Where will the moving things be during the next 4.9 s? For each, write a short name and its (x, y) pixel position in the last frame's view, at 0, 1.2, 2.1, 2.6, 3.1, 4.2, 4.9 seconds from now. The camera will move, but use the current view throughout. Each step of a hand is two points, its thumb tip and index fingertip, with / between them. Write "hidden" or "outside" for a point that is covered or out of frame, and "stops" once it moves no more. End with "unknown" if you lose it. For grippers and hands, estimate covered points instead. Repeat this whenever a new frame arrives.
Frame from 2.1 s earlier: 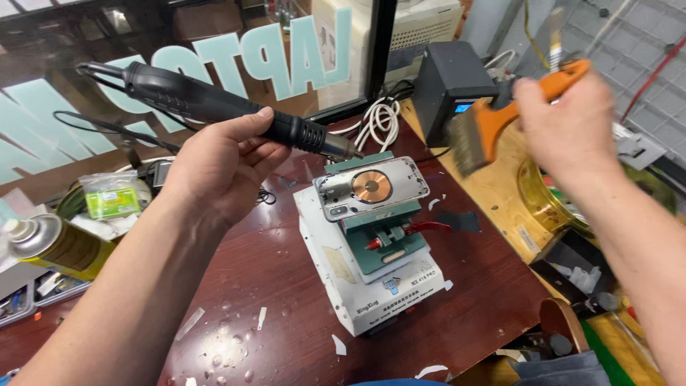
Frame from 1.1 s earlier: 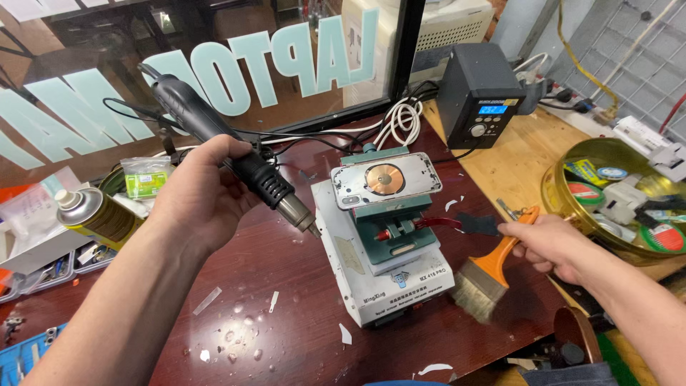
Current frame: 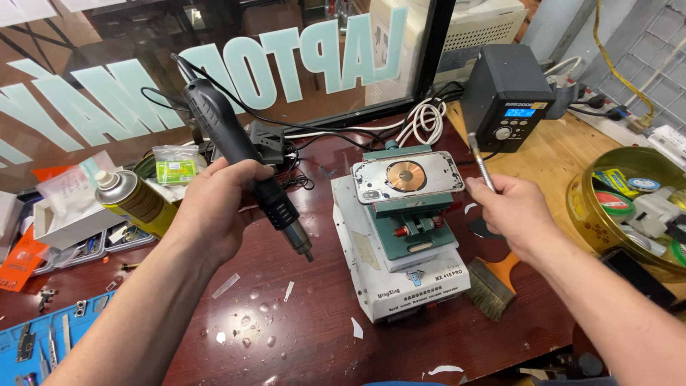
black hot air gun: (241, 154) (254, 169) (235, 186) (240, 176) (193, 130) (286, 107) (290, 104)
thin metal scraper knife: (481, 166) (475, 193) (473, 192) (482, 209) (440, 183) (422, 168) (426, 172)
left hand: (262, 170)/(261, 166) (278, 186)/(278, 179) (263, 207)/(262, 200) (266, 201)/(266, 194) (233, 146)/(228, 148) (318, 116)/(311, 117) (323, 116)/(316, 117)
right hand: (468, 186)/(469, 201) (467, 214)/(468, 208) (449, 223)/(460, 222) (459, 233)/(476, 242) (457, 197)/(457, 187) (441, 166)/(436, 162) (444, 173)/(442, 171)

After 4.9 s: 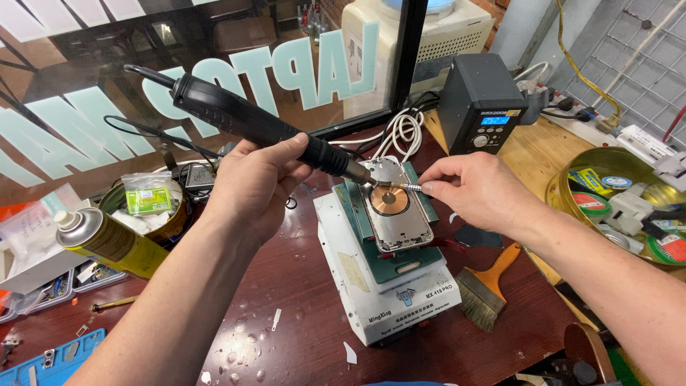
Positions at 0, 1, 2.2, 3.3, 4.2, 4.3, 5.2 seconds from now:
black hot air gun: (263, 128) (161, 176) (173, 187) (186, 124) (291, 90) (291, 88) (303, 89)
thin metal scraper knife: (408, 187) (384, 161) (439, 141) (424, 177) (410, 195) (408, 192) (405, 183)
left hand: (298, 138)/(291, 139) (204, 186)/(203, 178) (211, 194)/(206, 195) (215, 123)/(217, 133) (320, 98)/(314, 99) (320, 98)/(314, 99) (333, 101)/(331, 102)
right hand: (427, 187)/(424, 184) (380, 188)/(384, 182) (449, 162)/(449, 154) (443, 190)/(438, 181) (424, 209)/(422, 199) (422, 206)/(420, 196) (417, 193)/(411, 188)

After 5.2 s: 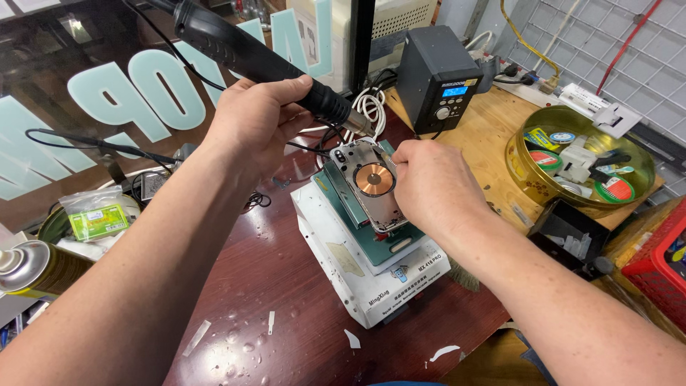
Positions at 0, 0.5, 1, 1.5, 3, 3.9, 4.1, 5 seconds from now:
left hand: (304, 79)/(301, 80) (294, 78)/(283, 80) (294, 82)/(287, 84) (300, 77)/(284, 79) (301, 81)/(295, 82) stops
right hand: (401, 165)/(394, 160) (395, 170)/(392, 162) (393, 168)/(391, 168) (392, 168)/(393, 164) (393, 167)/(393, 162) (394, 165)/(393, 159) (394, 159)/(391, 158) (391, 153)/(387, 156)

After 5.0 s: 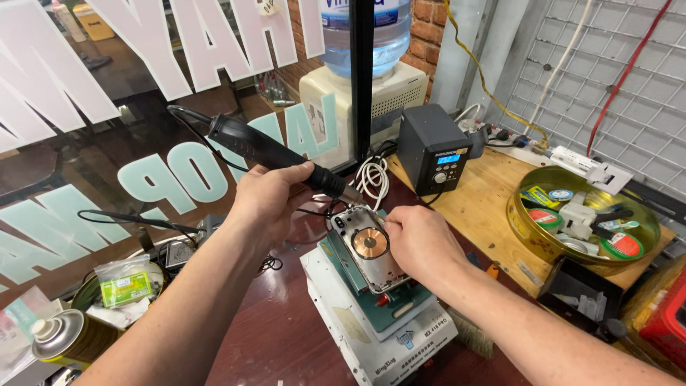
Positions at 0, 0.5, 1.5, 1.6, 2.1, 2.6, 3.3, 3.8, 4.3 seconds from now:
black hot air gun: (281, 158) (273, 162) (280, 154) (279, 153) (270, 157) (209, 181) (215, 197) (208, 237) (233, 220)
thin metal scraper knife: (378, 219) (380, 222) (375, 223) (373, 222) (372, 223) (370, 185) (419, 206) (416, 209) (426, 215)
phone with exposed copper coil: (370, 243) (370, 243) (370, 243) (370, 243) (370, 243) (370, 243) (370, 243) (385, 251) (378, 257)
green phone clamp fixture: (368, 271) (368, 271) (368, 271) (368, 271) (368, 271) (368, 271) (386, 278) (393, 277) (380, 281)
left hand: (306, 166)/(302, 164) (300, 167)/(292, 165) (305, 161)/(295, 162) (306, 160)/(297, 161) (295, 163)/(286, 165) (240, 182)/(234, 185) (247, 198)/(242, 199) (247, 237)/(240, 238) (261, 216)/(263, 219)
right hand: (387, 223)/(384, 224) (390, 232)/(390, 230) (378, 236)/(382, 234) (379, 236)/(382, 235) (384, 227)/(383, 224) (375, 204)/(373, 206) (415, 223)/(419, 234) (408, 219)/(422, 235) (433, 224)/(423, 227)

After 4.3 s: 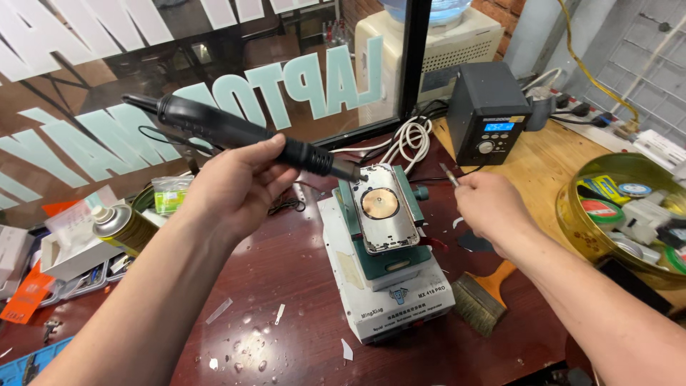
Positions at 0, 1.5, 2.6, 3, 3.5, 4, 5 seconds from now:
black hot air gun: (249, 136) (311, 97) (308, 97) stops
thin metal scraper knife: (450, 177) (397, 188) (400, 186) (394, 187) (392, 185) stops
left hand: (275, 138)/(278, 142) (331, 106)/(328, 112) stops
right hand: (455, 187)/(445, 189) (404, 202)/(409, 194) (406, 196)/(408, 196) (397, 198)/(404, 196) (398, 196)/(402, 193) (394, 202)/(402, 195) (399, 192)/(401, 183)

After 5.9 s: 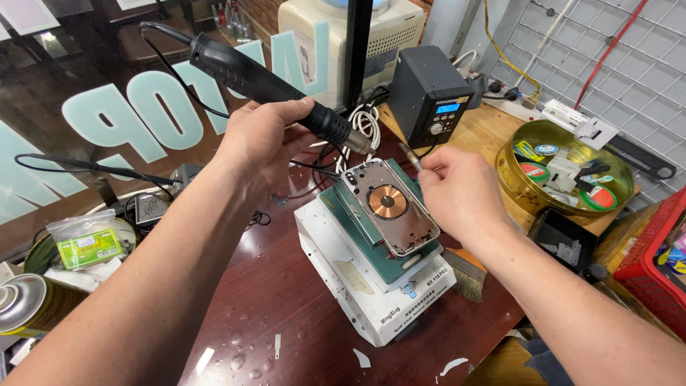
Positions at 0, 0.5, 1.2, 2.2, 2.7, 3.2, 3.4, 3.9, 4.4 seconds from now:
thin metal scraper knife: (413, 158) (394, 178) (389, 177) stops
right hand: (420, 173)/(419, 167) (411, 189)/(406, 184) (401, 187)/(399, 183) (397, 190)/(396, 189) (401, 186)/(400, 185) (403, 184)/(399, 182) (402, 185)/(401, 184) (399, 184)/(399, 184) (399, 181)/(397, 177)

